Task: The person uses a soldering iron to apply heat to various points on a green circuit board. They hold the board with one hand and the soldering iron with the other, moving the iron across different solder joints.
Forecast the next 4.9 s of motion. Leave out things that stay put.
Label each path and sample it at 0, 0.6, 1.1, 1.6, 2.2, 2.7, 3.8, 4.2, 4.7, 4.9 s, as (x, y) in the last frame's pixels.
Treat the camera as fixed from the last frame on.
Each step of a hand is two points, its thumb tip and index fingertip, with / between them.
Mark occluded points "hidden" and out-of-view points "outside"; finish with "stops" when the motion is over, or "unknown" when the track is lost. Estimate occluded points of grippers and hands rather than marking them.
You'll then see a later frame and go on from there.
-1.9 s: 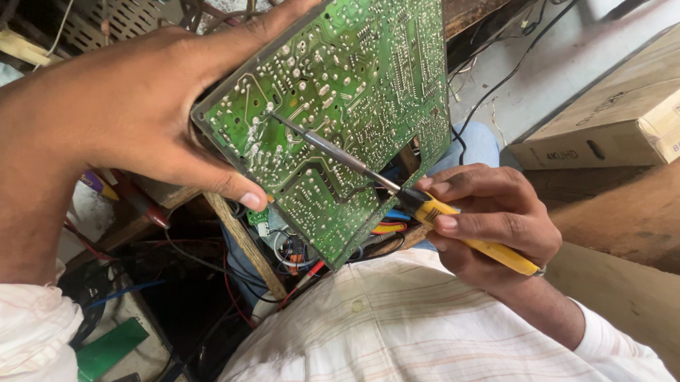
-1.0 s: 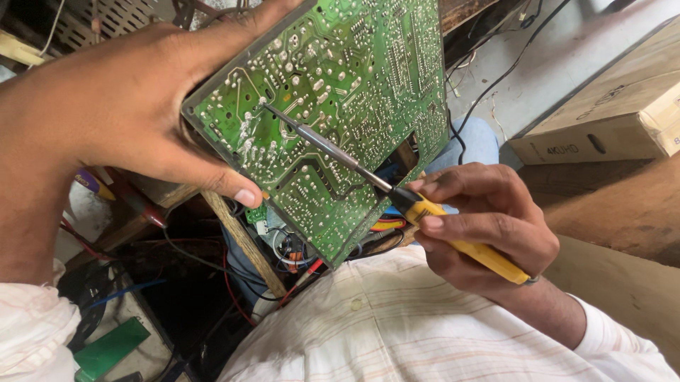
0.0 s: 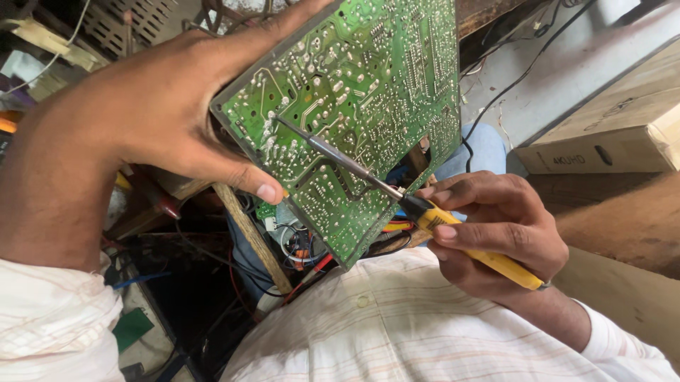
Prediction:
yellow-handled soldering iron: (414, 206) (413, 206) (413, 208) (409, 201) (416, 198) (419, 199) (430, 209) (428, 204) (422, 211) (422, 212)
left hand: (270, 196)/outside (267, 197)/(316, 2) (269, 194)/(319, 0) (264, 192)/(314, 1) (266, 196)/outside (262, 195)/(313, 3) (262, 191)/(312, 3) (261, 189)/(313, 4) (260, 190)/(317, 4) (256, 186)/(307, 5)
right hand: (431, 230)/(441, 231) (438, 230)/(440, 226) (431, 240)/(439, 238) (432, 235)/(434, 229) (428, 225)/(439, 226) (442, 227)/(443, 230) (451, 241)/(454, 237) (451, 234)/(452, 232) (447, 236)/(450, 235) (438, 242)/(448, 240)

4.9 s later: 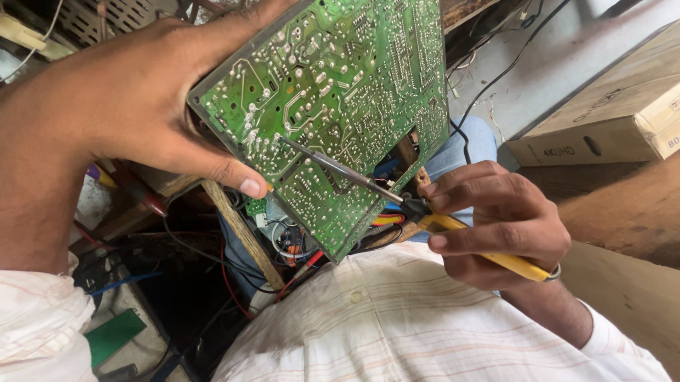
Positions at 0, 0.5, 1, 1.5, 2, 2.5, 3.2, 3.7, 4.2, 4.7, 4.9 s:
yellow-handled soldering iron: (414, 208) (412, 199) (410, 199) (418, 181) (411, 180) (418, 177) (420, 173) (418, 183) (426, 206) (423, 208) (417, 206)
left hand: (247, 185)/outside (244, 188)/outside (245, 188)/outside (255, 189)/outside (254, 191)/outside (248, 189)/(295, 2) (253, 190)/(301, 3) (257, 193)/(292, 2) (258, 193)/(296, 4) (249, 190)/(293, 1) (252, 190)/outside
right hand: (430, 238)/(440, 236) (432, 226)/(442, 219) (432, 229)/(434, 224) (438, 216)/(451, 202) (432, 212)/(443, 196) (443, 198)/(451, 197) (456, 207)/(453, 194) (447, 214)/(448, 209) (452, 230)/(458, 217) (443, 236)/(448, 231) (436, 256)/(441, 241)

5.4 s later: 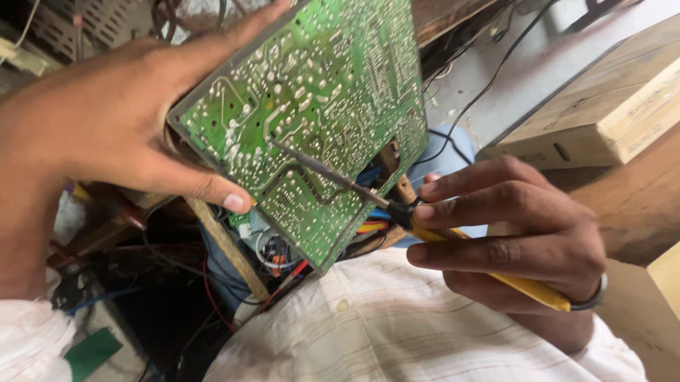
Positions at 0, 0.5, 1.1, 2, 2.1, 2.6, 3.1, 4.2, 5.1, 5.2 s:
yellow-handled soldering iron: (402, 214) outside outside (399, 183) (400, 183) (398, 188) (397, 191) (392, 198) (389, 208) (388, 204)
left hand: (244, 203)/(286, 0) (248, 206)/outside (251, 211)/(283, 21) (245, 215)/(286, 7) (242, 216)/(285, 5) (245, 215)/(286, 7) (247, 214)/(286, 6) (244, 207)/(286, 3) (256, 210)/(283, 12) (254, 210)/(285, 4)
right hand: (423, 252)/(423, 239) (545, 15)/outside outside (427, 216)/(435, 188) (425, 216)/(433, 189) (418, 214)/(430, 195) (415, 216)/(427, 201) (402, 216)/(414, 210) (412, 228)/(417, 222) (411, 225)/(416, 221)

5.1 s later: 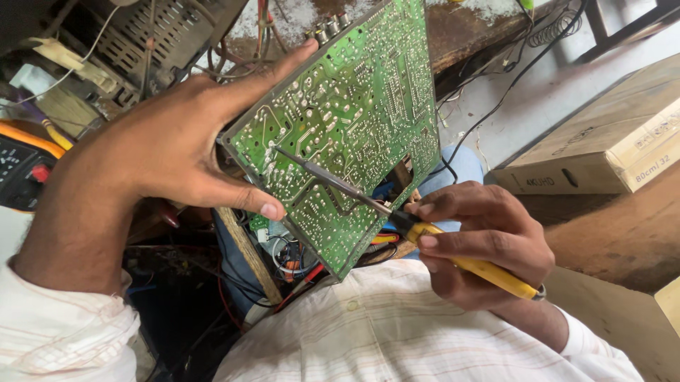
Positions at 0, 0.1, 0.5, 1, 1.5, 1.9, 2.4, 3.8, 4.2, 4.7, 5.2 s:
yellow-handled soldering iron: (404, 222) (402, 218) (402, 221) (406, 214) (403, 220) (404, 216) (411, 208) (406, 217) (406, 214) (411, 225) (417, 203)
left hand: (282, 217)/(317, 44) (280, 218)/(321, 39) (279, 217)/(317, 44) (270, 210)/(315, 43) (270, 213)/(312, 42) (272, 213)/(309, 45) (272, 215)/(310, 45) (267, 216)/(307, 46) (271, 215)/(311, 45) (267, 211)/(304, 44) (265, 214)/(302, 45)
right hand: (424, 241)/(430, 236) (423, 238)/(428, 235) (426, 242)/(428, 238) (426, 231)/(428, 234) (414, 235)/(422, 238) (421, 234)/(427, 230) (429, 237)/(440, 220) (407, 263)/(413, 256) (427, 245)/(425, 243) (427, 243)/(435, 238) (446, 229)/(442, 208)

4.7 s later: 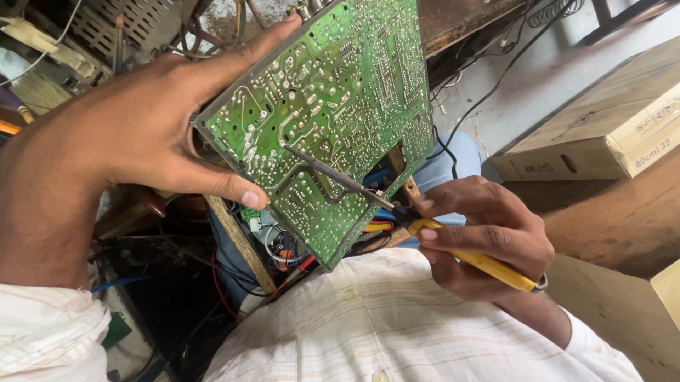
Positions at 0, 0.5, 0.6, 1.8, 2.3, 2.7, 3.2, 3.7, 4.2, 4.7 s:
green circuit board: (333, 121) (333, 123) (332, 123) (331, 122) (330, 121) (331, 121) (329, 119) (331, 121) (322, 125) (326, 139)
yellow-handled soldering iron: (405, 215) (412, 192) (405, 204) (400, 213) (395, 212) (398, 203) (398, 206) (388, 210) (386, 211) (362, 216)
left hand: (256, 203)/(291, 25) (254, 206)/(288, 25) (252, 204)/(286, 25) (256, 204)/(299, 20) (256, 204)/(295, 20) (255, 203)/(298, 18) (256, 204)/(285, 27) (258, 206)/(292, 30) (249, 192)/(189, 131) (211, 176)/(191, 154)
right hand: (422, 233)/(430, 228) (441, 219)/(437, 197) (419, 229)/(424, 222) (425, 231)/(425, 229) (403, 246)/(413, 240) (415, 219)/(420, 218) (416, 227)/(421, 224) (411, 231)/(414, 227) (402, 232)/(411, 224) (375, 236)/(377, 236)

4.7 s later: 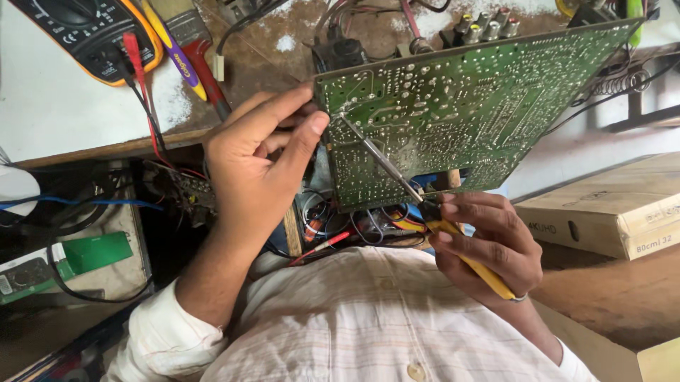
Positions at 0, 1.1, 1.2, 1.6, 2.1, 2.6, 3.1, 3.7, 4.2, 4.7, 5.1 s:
green circuit board: (441, 125) (439, 125) (450, 121) (454, 119) (460, 118) (459, 118) (461, 115) (463, 123) (455, 123) (452, 123) (449, 124)
yellow-handled soldering iron: (429, 210) (445, 225) (448, 228) (456, 225) (451, 224) (450, 225) (459, 217) (466, 220) (462, 222) (491, 223) (479, 223)
left hand: (318, 117)/(311, 89) (352, 112)/(340, 89) (356, 109)/(345, 86) (359, 105)/(348, 82) (364, 110)/(344, 85) (365, 111)/(340, 94) (360, 93)/(365, 46) (370, 96)/(433, 18) (371, 102)/(456, 25) (352, 104)/(477, 16) (353, 108)/(478, 21)
right hand: (430, 234)/(442, 233) (445, 248)/(459, 246) (445, 251)/(459, 251) (453, 246)/(474, 244) (452, 250)/(467, 247) (451, 247)/(467, 246) (460, 240)/(475, 239) (468, 245)/(479, 243) (462, 244)/(474, 245) (494, 252)/(511, 237) (479, 250)/(501, 238)

